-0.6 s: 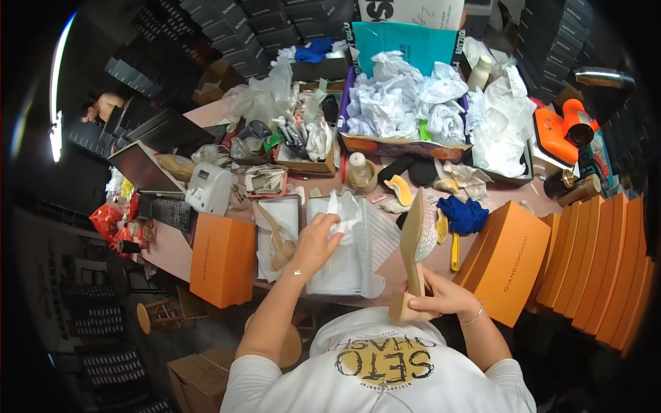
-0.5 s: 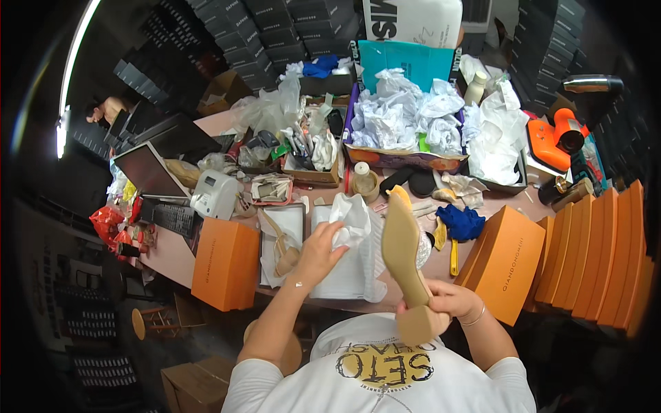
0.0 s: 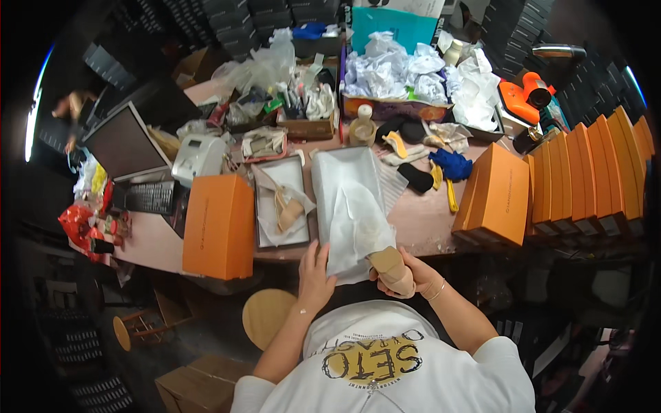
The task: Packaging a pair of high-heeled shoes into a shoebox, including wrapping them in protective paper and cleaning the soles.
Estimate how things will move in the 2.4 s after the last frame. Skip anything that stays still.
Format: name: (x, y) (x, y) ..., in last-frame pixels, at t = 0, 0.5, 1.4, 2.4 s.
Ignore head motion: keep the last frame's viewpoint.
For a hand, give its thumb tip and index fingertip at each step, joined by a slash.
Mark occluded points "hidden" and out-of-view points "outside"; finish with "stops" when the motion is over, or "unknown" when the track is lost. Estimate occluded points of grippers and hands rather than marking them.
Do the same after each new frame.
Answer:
beige high-heeled shoe: (380, 253) (387, 287) (431, 250) hidden
white protective shoe bag: (357, 229) (369, 252) (439, 253) (418, 200)
beige high-heeled shoe: (283, 204) (283, 204) (283, 204) (338, 203)
left hand: (332, 270)/(329, 245) (367, 265)/(372, 256) (425, 311)/(435, 297) (340, 222)/(333, 215)
right hand: (398, 247)/(371, 264) (425, 299)/(386, 304) (435, 236)/(429, 222) (338, 219)/(326, 220)

